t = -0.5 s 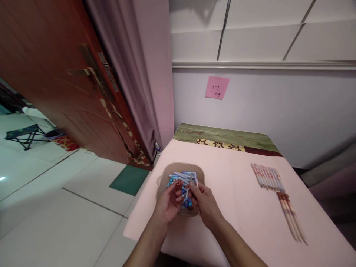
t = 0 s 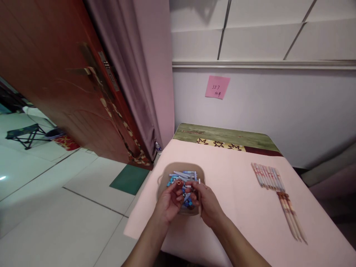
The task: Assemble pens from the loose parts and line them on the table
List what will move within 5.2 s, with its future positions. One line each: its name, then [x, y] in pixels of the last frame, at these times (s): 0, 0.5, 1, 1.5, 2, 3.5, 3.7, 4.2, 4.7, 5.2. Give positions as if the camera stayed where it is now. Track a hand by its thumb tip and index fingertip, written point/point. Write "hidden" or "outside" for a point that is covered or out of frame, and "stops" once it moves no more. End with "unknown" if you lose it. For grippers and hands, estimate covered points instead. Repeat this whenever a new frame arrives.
small orange-brown pen cap: [179, 183] [180, 183] [180, 183] [180, 183] [171, 181] [170, 181] [164, 179] [160, 178] [160, 178] [169, 181]
pale pen barrel: [200, 192] [201, 187] [201, 187] [201, 188] [199, 195] [198, 192] [195, 179] [197, 184] [198, 188] [197, 179]
left hand: [178, 181]/[180, 181] [179, 181]/[181, 180] [180, 181]/[181, 180] [180, 181]/[181, 181] [170, 180]/[170, 178] [169, 181]/[170, 179] [164, 178]/[165, 177] [157, 178]/[159, 175] [158, 178]/[160, 176] [169, 179]/[169, 178]
right hand: [192, 181]/[188, 185] [190, 184]/[190, 184] [190, 186]/[191, 186] [191, 183]/[192, 189] [190, 181]/[187, 183] [187, 180]/[184, 182] [187, 179]/[182, 181] [180, 185]/[181, 186] [178, 194]/[177, 195] [185, 180]/[186, 184]

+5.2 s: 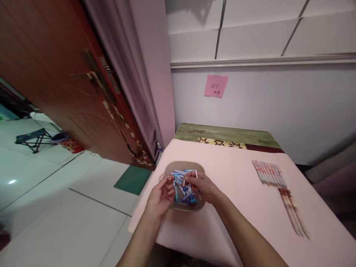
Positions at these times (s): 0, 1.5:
right hand: [185, 177]/[186, 181] [197, 184]/[193, 189]

